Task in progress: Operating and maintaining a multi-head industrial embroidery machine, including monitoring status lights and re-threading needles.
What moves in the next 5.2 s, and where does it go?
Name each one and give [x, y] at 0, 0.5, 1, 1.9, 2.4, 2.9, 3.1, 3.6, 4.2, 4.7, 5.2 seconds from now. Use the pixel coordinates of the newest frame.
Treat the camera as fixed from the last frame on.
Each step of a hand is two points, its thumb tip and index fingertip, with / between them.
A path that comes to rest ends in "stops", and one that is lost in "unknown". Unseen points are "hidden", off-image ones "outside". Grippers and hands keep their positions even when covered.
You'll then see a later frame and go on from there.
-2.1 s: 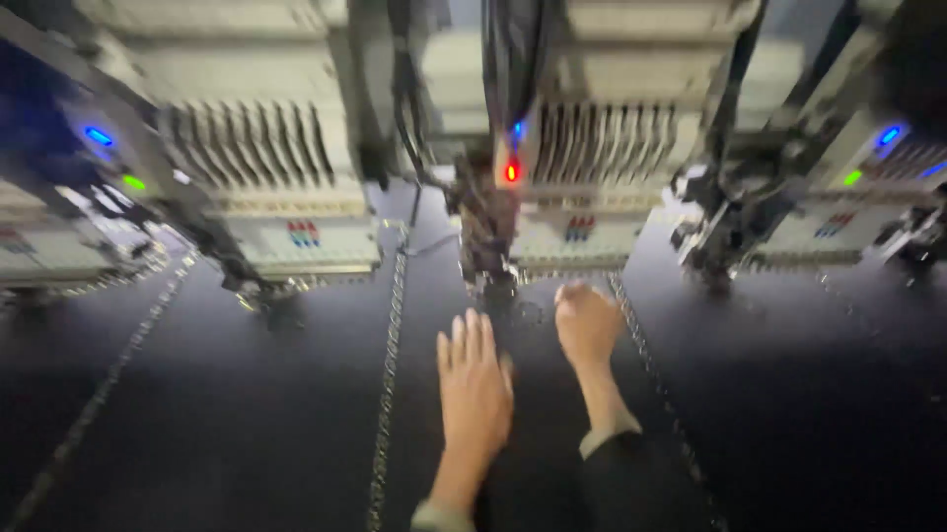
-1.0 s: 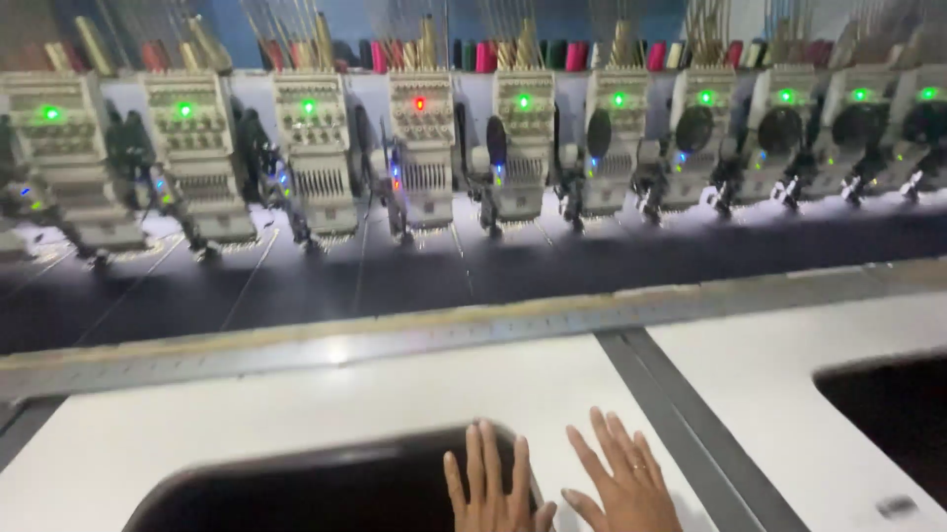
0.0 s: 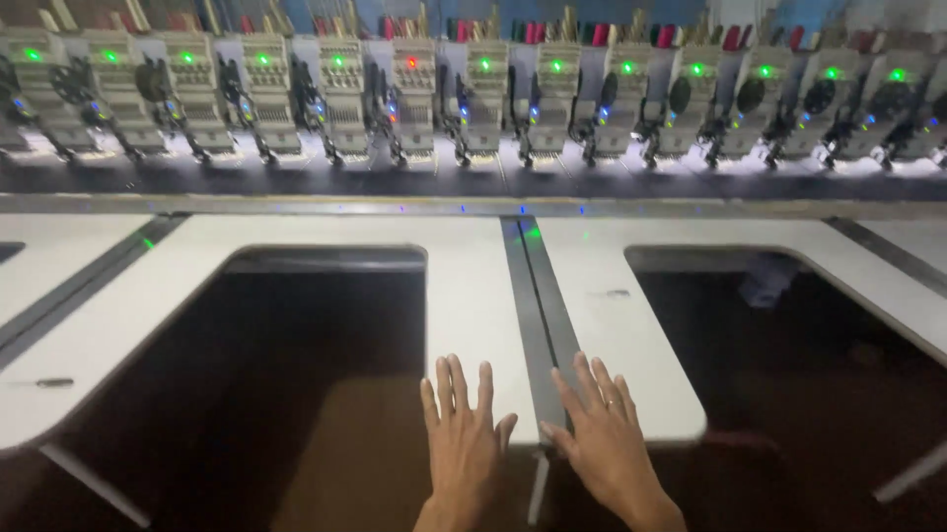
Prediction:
left hand: [513, 416]/[485, 364] outside/[559, 507] outside/[558, 507] [508, 383]/[484, 325] [435, 271]/[414, 227] [412, 232]/[391, 192] [410, 219]/[392, 183] [416, 223]/[404, 198] [426, 213]/[419, 194] [418, 190]/[416, 184] [432, 194]/[435, 195]
right hand: [542, 426]/[554, 370] outside/[616, 511] [575, 516]/[581, 481] [532, 369]/[546, 325] [463, 273]/[481, 242] [428, 214]/[443, 194] [429, 208]/[442, 189] [424, 197]/[437, 186] [440, 202]/[442, 200] [437, 188]/[432, 190] unknown

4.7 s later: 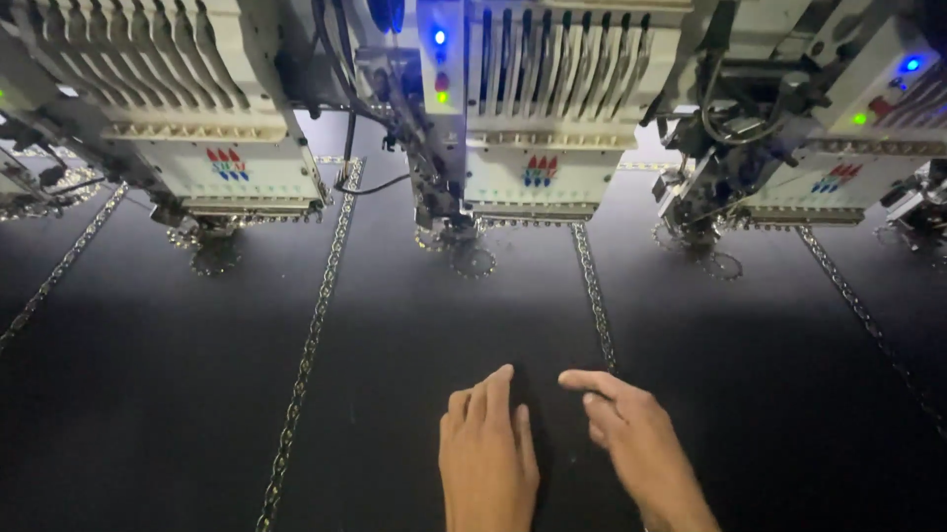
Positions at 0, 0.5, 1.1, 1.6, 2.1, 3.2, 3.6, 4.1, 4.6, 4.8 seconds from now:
left hand: [521, 411]/[510, 372] [598, 487]/[603, 472] [616, 484]/[626, 483] [557, 431]/[543, 449] [546, 483]/[502, 423] unknown

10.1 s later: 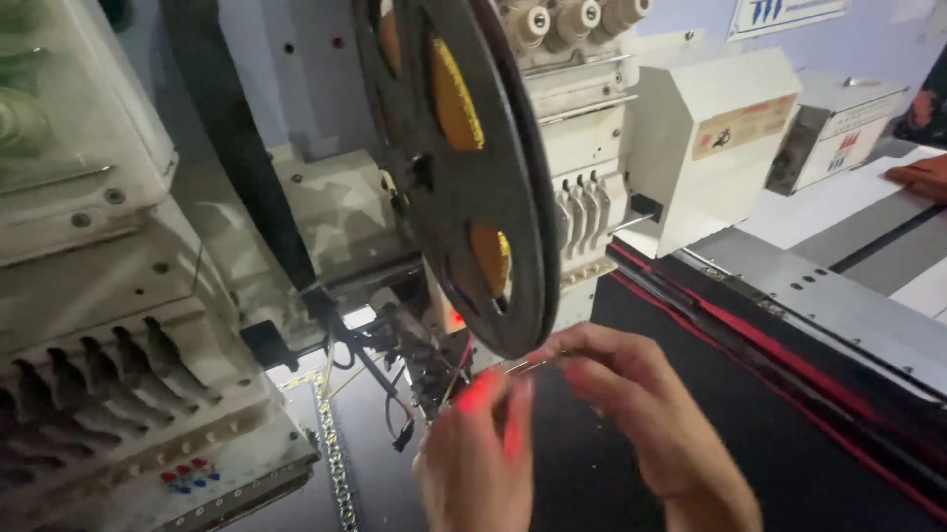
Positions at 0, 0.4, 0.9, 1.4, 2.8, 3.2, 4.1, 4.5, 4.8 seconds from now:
thin embroidery thread: [525, 364] [529, 375] [536, 354] [505, 342] [498, 322] stops
left hand: [528, 395]/[535, 394] [535, 366]/[538, 376] [526, 353]/[524, 351] [494, 346]/[512, 344] [497, 325]/[490, 322] [492, 325]/[494, 315] [495, 332]/[489, 324] [486, 325]/[486, 324] [499, 332]/[492, 328]
right hand: [566, 362]/[542, 361] [538, 370]/[551, 370] [551, 349]/[595, 362] [529, 335]/[531, 315] [491, 318]/[495, 290] [497, 313]/[501, 284] [505, 311]/[509, 277] stops

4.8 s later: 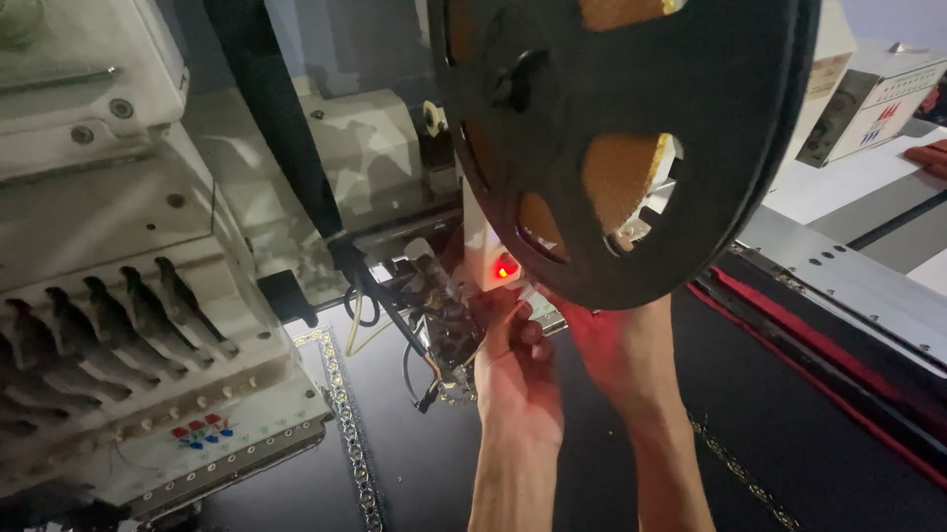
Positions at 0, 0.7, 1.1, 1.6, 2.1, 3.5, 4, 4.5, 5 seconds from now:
thin embroidery thread: [525, 296] [521, 357] [521, 341] [524, 340] [522, 343] [525, 340] [529, 340] [518, 336] [516, 335]
left hand: [519, 301]/[511, 297] [522, 368]/[533, 358] [534, 383]/[550, 385] [544, 418]/[549, 427] [513, 348]/[527, 381] [510, 355]/[538, 348] [514, 347]/[534, 376] [511, 354]/[507, 354] [508, 351]/[511, 355]
right hand: [536, 274]/[543, 234] [545, 363]/[541, 367] [546, 322]/[548, 336] [543, 323]/[545, 332] [538, 349]/[539, 349] [555, 327]/[564, 340] [546, 338]/[548, 345] [537, 322]/[537, 321] [531, 325]/[532, 328]

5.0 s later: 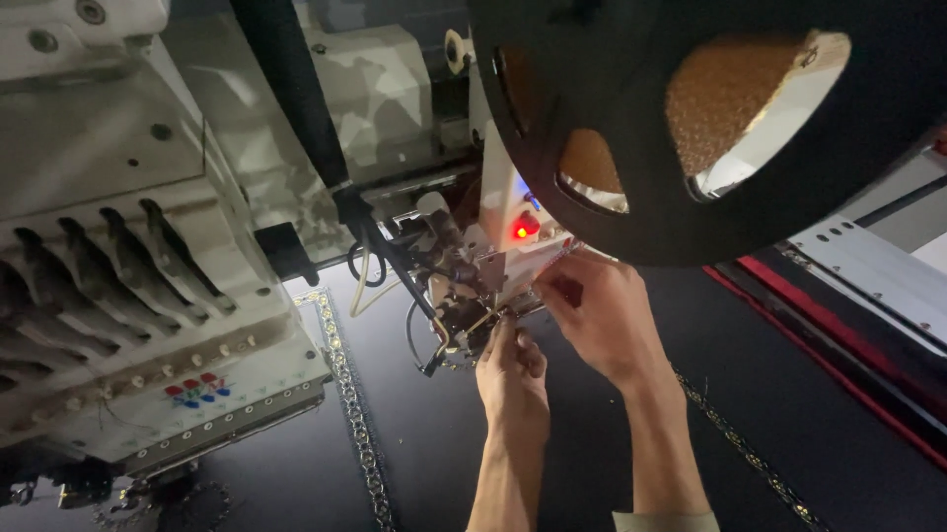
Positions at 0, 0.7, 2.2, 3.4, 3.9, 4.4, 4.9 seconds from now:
thin embroidery thread: [519, 299] [518, 305] [532, 324] [527, 320] [513, 324] [504, 315] [517, 323]
left hand: [509, 315]/[511, 319] [513, 315]/[522, 328] [506, 371]/[501, 334] [513, 378]/[504, 329] [510, 366]/[502, 327] [515, 361]/[499, 321] [523, 367]/[506, 320]
right hand: [536, 288]/[537, 291] [538, 296]/[531, 292] [581, 332]/[567, 341] [552, 340]/[534, 328] [525, 344]/[510, 332] [520, 334]/[503, 304] [558, 349]/[541, 324]

